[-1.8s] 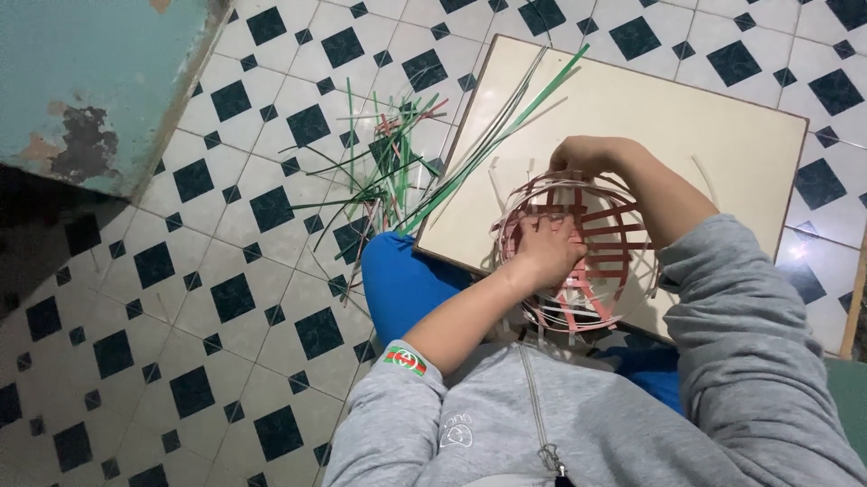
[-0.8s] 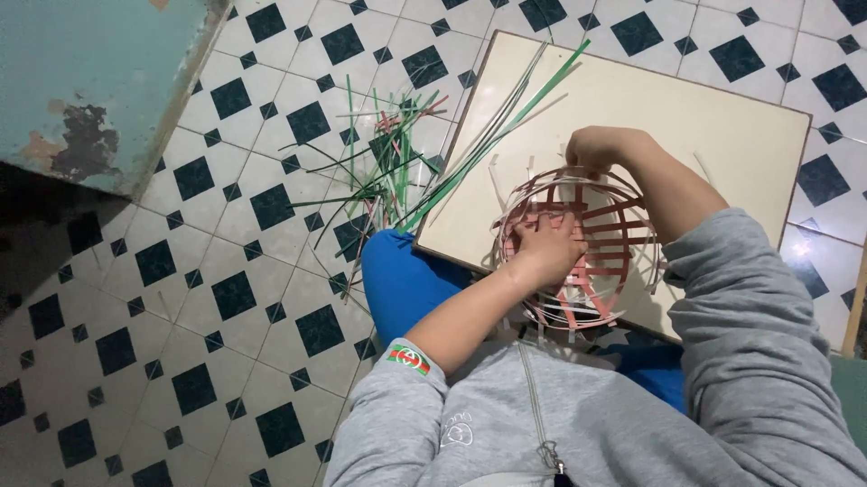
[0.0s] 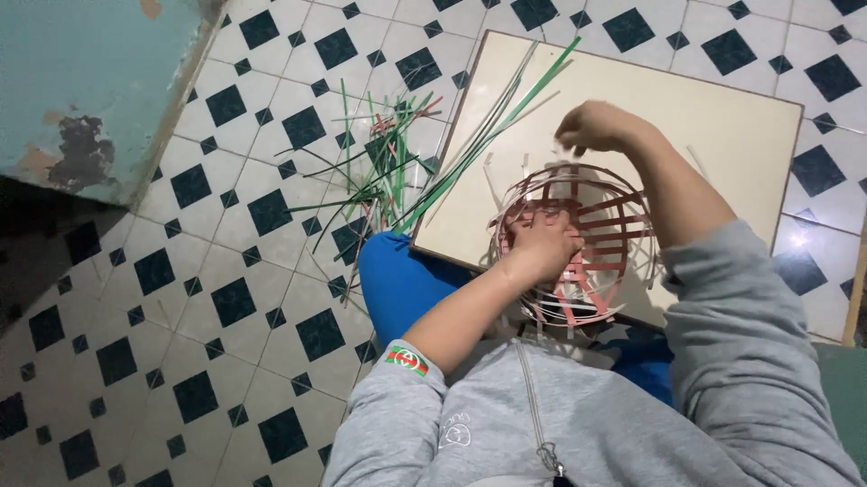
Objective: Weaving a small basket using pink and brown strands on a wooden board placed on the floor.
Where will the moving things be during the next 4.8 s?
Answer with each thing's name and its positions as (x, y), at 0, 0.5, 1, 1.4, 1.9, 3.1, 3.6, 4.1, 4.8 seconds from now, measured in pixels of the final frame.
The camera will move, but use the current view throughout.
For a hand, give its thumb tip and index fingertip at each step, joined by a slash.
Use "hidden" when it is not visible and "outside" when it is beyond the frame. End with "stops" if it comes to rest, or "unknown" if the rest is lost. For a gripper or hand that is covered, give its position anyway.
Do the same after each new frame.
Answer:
pink and brown woven basket: (572, 245) (569, 245) (576, 243) (577, 243) (577, 243) (577, 251) (580, 240) (591, 268) (582, 244)
left hand: (564, 256)/(577, 249) (560, 255)/(561, 256) (566, 250)/(561, 251) (563, 246)/(561, 237) (560, 254)/(564, 251) (565, 262)/(575, 247) (537, 219)/(518, 176) (516, 264)/(510, 237) (543, 241)/(538, 239)
right hand: (558, 144)/(557, 141) (585, 225)/(591, 225) (579, 201)/(577, 206) (593, 226)/(594, 224) (600, 208)/(599, 212) (664, 258)/(666, 243) (599, 303)/(645, 260) (678, 247)/(712, 216) (548, 226)/(553, 207)

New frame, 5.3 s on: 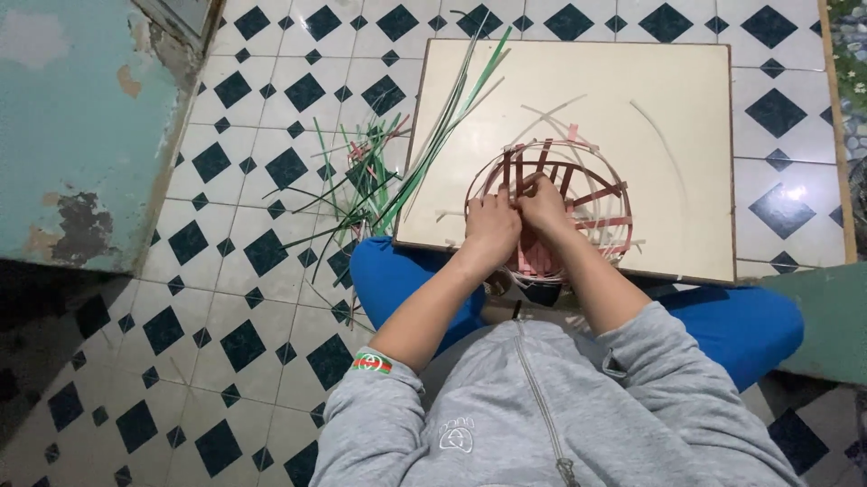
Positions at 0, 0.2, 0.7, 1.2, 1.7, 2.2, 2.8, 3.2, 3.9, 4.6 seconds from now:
left hand: (512, 221)/(508, 218) (513, 223)/(509, 219) (516, 224)/(509, 210) (514, 231)/(508, 220) (519, 223)/(511, 215) (513, 231)/(512, 219) (511, 224)/(522, 208) (511, 227)/(527, 211) (530, 251)/(527, 255) (562, 235)/(551, 221)
right hand: (520, 202)/(522, 188) (522, 201)/(521, 190) (520, 189)/(524, 186) (514, 189)/(520, 190) (518, 190)/(523, 187) (524, 197)/(523, 186) (527, 199)/(518, 185) (527, 195)/(515, 178) (523, 187)/(522, 193) (558, 202)/(563, 209)

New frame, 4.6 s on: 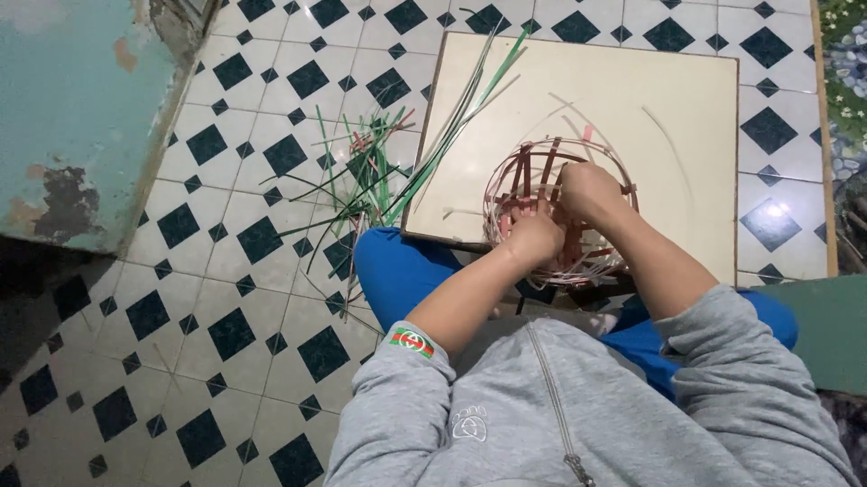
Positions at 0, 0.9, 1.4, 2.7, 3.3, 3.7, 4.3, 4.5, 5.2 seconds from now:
left hand: (569, 232)/(558, 218) (565, 231)/(555, 213) (557, 249)/(545, 221) (561, 232)/(547, 218) (559, 225)/(548, 218) (560, 218)/(541, 207) (557, 226)/(547, 219) (554, 229)/(547, 225) (558, 222)/(547, 221)

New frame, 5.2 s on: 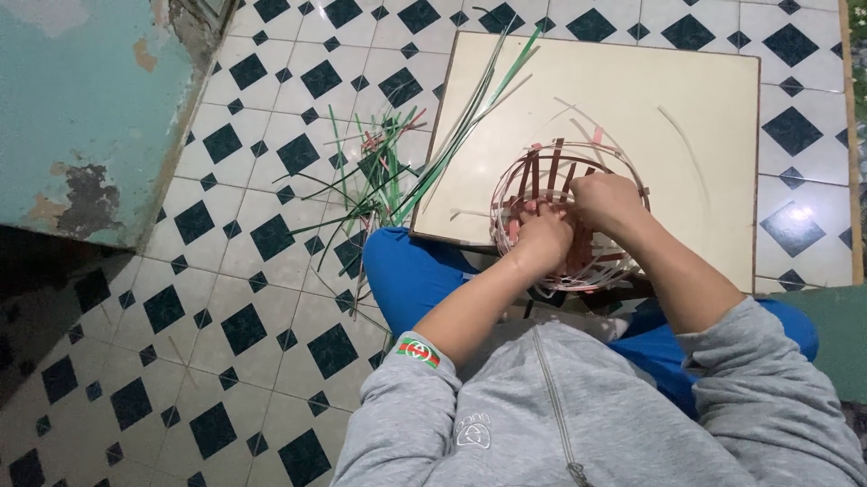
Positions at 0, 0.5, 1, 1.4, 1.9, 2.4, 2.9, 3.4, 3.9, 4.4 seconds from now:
left hand: (566, 226)/(555, 225) (570, 223)/(550, 212) (565, 229)/(557, 223) (565, 228)/(554, 224) (563, 235)/(563, 231) (570, 233)/(566, 231) (563, 244)/(569, 227) (562, 237)/(566, 225) (561, 233)/(560, 228) (566, 232)/(574, 215)
right hand: (582, 202)/(581, 204) (579, 203)/(581, 205) (580, 212)/(583, 212) (589, 202)/(586, 193) (577, 193)/(580, 190) (573, 195)/(580, 185) (588, 170)/(587, 167) (597, 171)/(597, 171) (603, 177)/(603, 180) (604, 203)/(601, 207)

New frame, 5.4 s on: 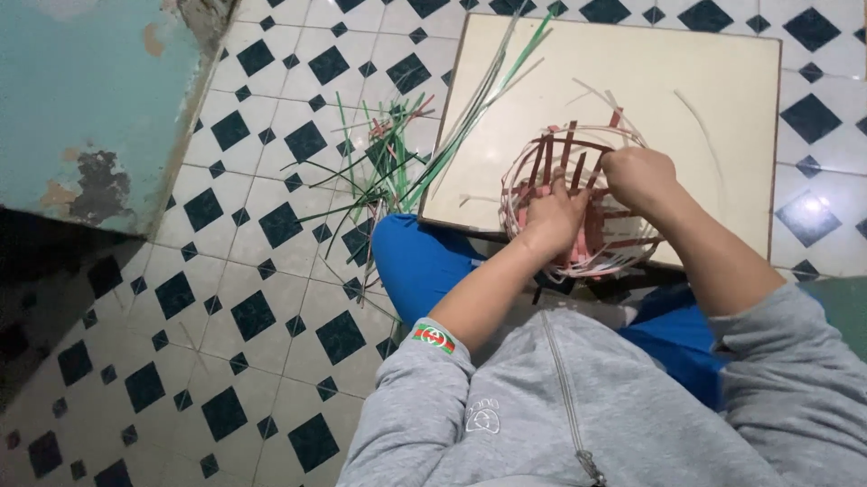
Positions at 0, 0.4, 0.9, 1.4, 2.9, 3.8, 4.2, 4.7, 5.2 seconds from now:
left hand: (576, 210)/(585, 198) (576, 208)/(581, 200) (580, 209)/(581, 201) (573, 209)/(584, 189) (574, 233)/(583, 209) (569, 225)/(577, 206) (570, 221)/(580, 202) (573, 220)/(586, 204) (568, 226)/(582, 204)
right hand: (614, 169)/(615, 180) (617, 183)/(614, 192) (613, 186)/(609, 192) (609, 179)/(611, 185) (643, 194)/(638, 190) (613, 179)/(612, 189) (615, 175)/(621, 192) (627, 195)/(630, 201) (621, 208)/(628, 206)

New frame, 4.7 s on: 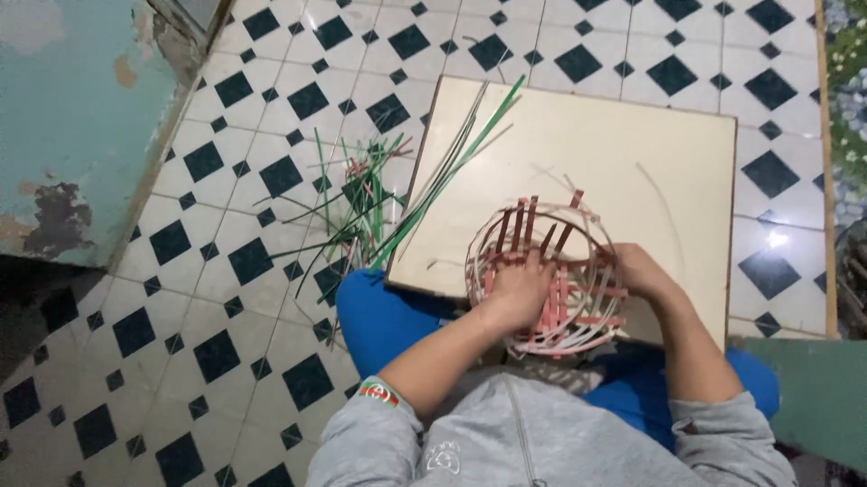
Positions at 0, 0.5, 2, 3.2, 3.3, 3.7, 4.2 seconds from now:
left hand: (537, 292)/(550, 276) (532, 297)/(546, 275) (527, 321)/(550, 270) (536, 299)/(555, 275) (536, 294)/(556, 272) (534, 304)/(555, 274) (529, 308)/(552, 277)
right hand: (591, 266)/(594, 270) (585, 281)/(591, 276) (589, 253)/(585, 259) (580, 259)/(572, 257) (579, 275)/(574, 263) (587, 252)/(572, 264) (569, 282)/(570, 263)

